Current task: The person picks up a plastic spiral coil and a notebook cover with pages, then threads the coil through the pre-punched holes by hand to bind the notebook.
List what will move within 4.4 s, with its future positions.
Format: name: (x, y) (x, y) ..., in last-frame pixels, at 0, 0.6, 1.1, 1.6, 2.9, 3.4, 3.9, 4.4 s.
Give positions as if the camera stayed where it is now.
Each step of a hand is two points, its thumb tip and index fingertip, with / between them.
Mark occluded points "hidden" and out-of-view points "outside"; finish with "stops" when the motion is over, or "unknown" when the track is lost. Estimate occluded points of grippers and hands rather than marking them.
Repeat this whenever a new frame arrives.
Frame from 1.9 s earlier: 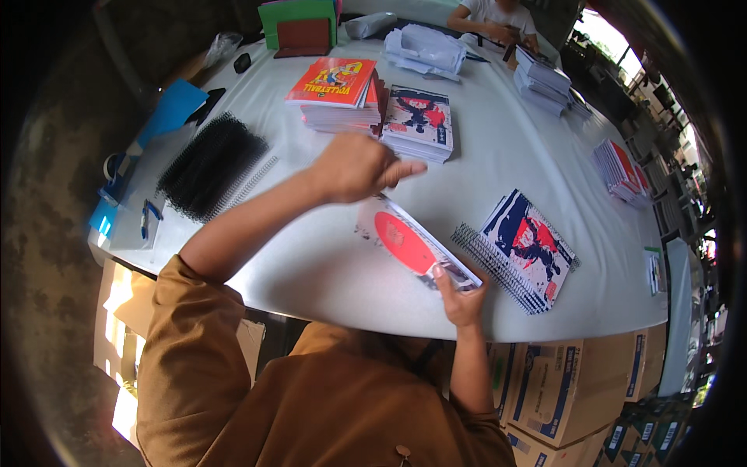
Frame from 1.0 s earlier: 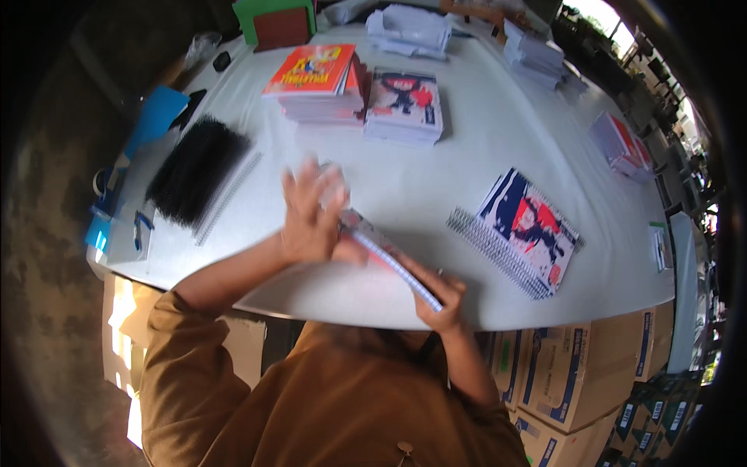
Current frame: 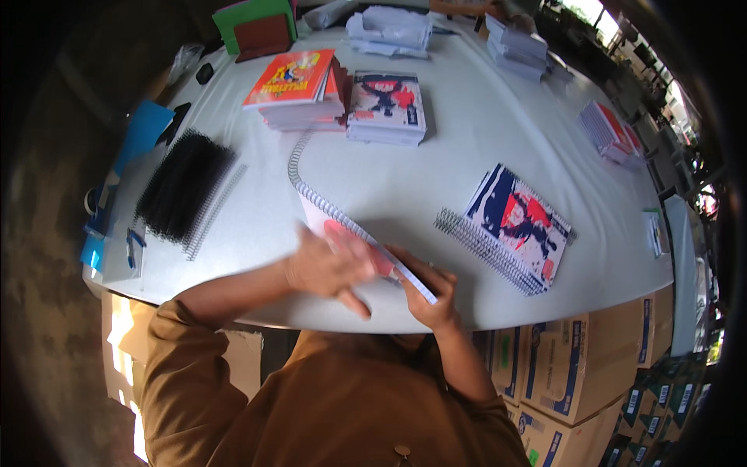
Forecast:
navy, white and red notebook: (350, 243) (359, 240) (373, 240) (427, 258) (520, 224) stops
navy, white and red notebook: (386, 102) (386, 102) (386, 102) (386, 102) (369, 227) (391, 237) (384, 236) (390, 233)
black spiral coil: (306, 187) (320, 194) (365, 208) (415, 215) hidden hidden hidden hidden
black spiral coil: (215, 210) (215, 210) (215, 210) (215, 210) (215, 210) (215, 210) (215, 210) (226, 190)
left hand: (362, 312)/(358, 251) (392, 284)/(390, 267) (405, 335)/(425, 274) (449, 263)/(465, 224) (301, 219)/(305, 199) (335, 230)/(334, 207) (340, 244)/(341, 220) (242, 185)/(237, 181)
right hand: (406, 269)/(395, 246) (384, 279)/(380, 242) (393, 266)/(399, 235) (446, 256)/(455, 236) (426, 252)/(429, 242) (427, 242)/(446, 234) (411, 258)/(413, 245) (421, 244)/(419, 226)

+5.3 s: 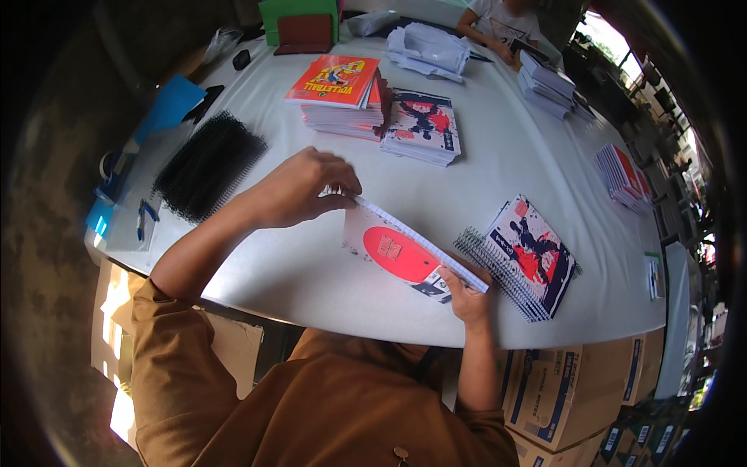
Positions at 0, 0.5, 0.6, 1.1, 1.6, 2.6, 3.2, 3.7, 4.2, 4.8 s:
navy, white and red notebook: (406, 251) (387, 265) (405, 272) (401, 287) (384, 275) (415, 246) (553, 223) (538, 252) stops
navy, white and red notebook: (421, 120) (421, 120) (421, 120) (421, 120) (421, 120) (421, 120) (421, 120) (421, 120) (415, 114) (368, 233)
black spiral coil: (327, 193) (316, 198) (339, 199) (337, 204) (336, 208) (420, 221) (601, 215) (555, 228) stops
left hand: (344, 214)/(349, 195) (363, 271)/(337, 190) (358, 281)/(343, 205) (344, 285)/(336, 223) (343, 258)/(340, 231) (427, 323)/(452, 267) (521, 232)/(523, 176) (510, 234)/(507, 225) (400, 144)/(408, 129) (339, 239)/(342, 222)
right hand: (443, 271)/(440, 254) (421, 289)/(420, 270) (423, 296)/(426, 274) (406, 305)/(418, 278) (389, 300)/(399, 269) (421, 277)/(429, 249) (568, 277)/(582, 264) (560, 297)/(561, 290) (553, 308)/(576, 321) (406, 269)/(408, 254)

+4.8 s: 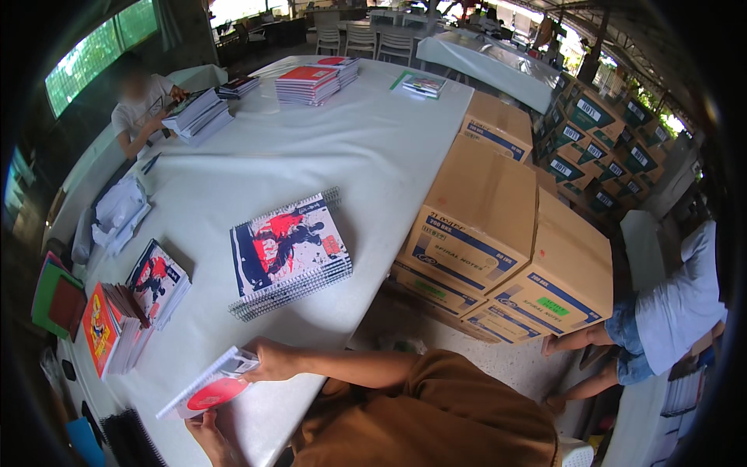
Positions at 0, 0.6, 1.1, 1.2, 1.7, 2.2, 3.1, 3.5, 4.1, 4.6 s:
navy, white and red notebook: (212, 385) (210, 386) (227, 357) (232, 352) (228, 359) (229, 360) (240, 404) (237, 407) (228, 404) (226, 411)
black spiral coil: hidden hidden (140, 405) (154, 396) (160, 405) (149, 403) (158, 413) (179, 406) (184, 395) (195, 404)
left hand: (212, 406)/(203, 395) (147, 429)/(141, 434) (140, 404)/(144, 396) (152, 388)/(164, 389) (154, 382)/(172, 395) (161, 386)/(158, 385) (204, 415)/(155, 412) (235, 423)/(181, 414) (260, 425)/(199, 412) (296, 417)/(244, 390)
right hand: (241, 380)/(230, 372) (238, 376)/(216, 370) (254, 343)/(238, 332) (254, 338)/(239, 325) (250, 342)/(238, 329) (255, 346)/(242, 338) (272, 395)/(245, 388) (264, 407)/(233, 400) (255, 401)/(218, 399) (248, 412)/(217, 395)

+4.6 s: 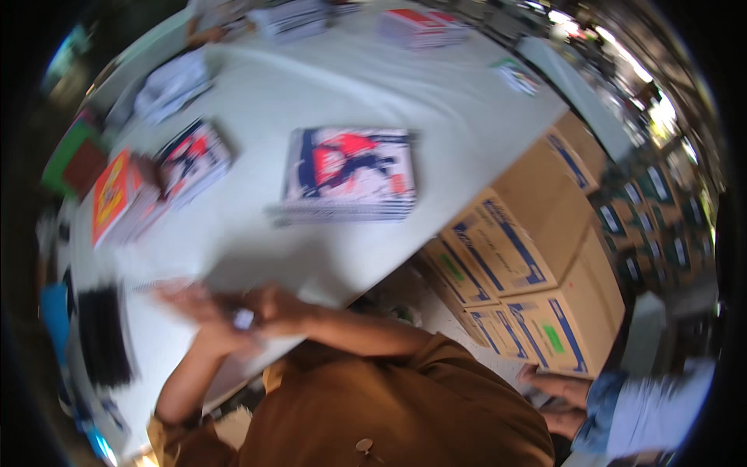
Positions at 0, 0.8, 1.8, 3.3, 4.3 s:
navy, white and red notebook: (222, 315) (223, 280) (344, 163) stops
navy, white and red notebook: (190, 159) (190, 159) (190, 151) (251, 266) (247, 278)
black spiral coil: (193, 298) (197, 264) hidden hidden hidden
black spiral coil: hidden hidden hidden (152, 303) (137, 291)
left hand: (295, 346)/(257, 300) (271, 276)/(269, 261) (196, 171)/(188, 153) (156, 280)/(165, 287) (209, 290)/(163, 251)
right hand: (244, 323)/(219, 294) (264, 279)/(253, 271) (420, 202)/(447, 171) (284, 258)/(275, 244) (285, 269)/(260, 262)

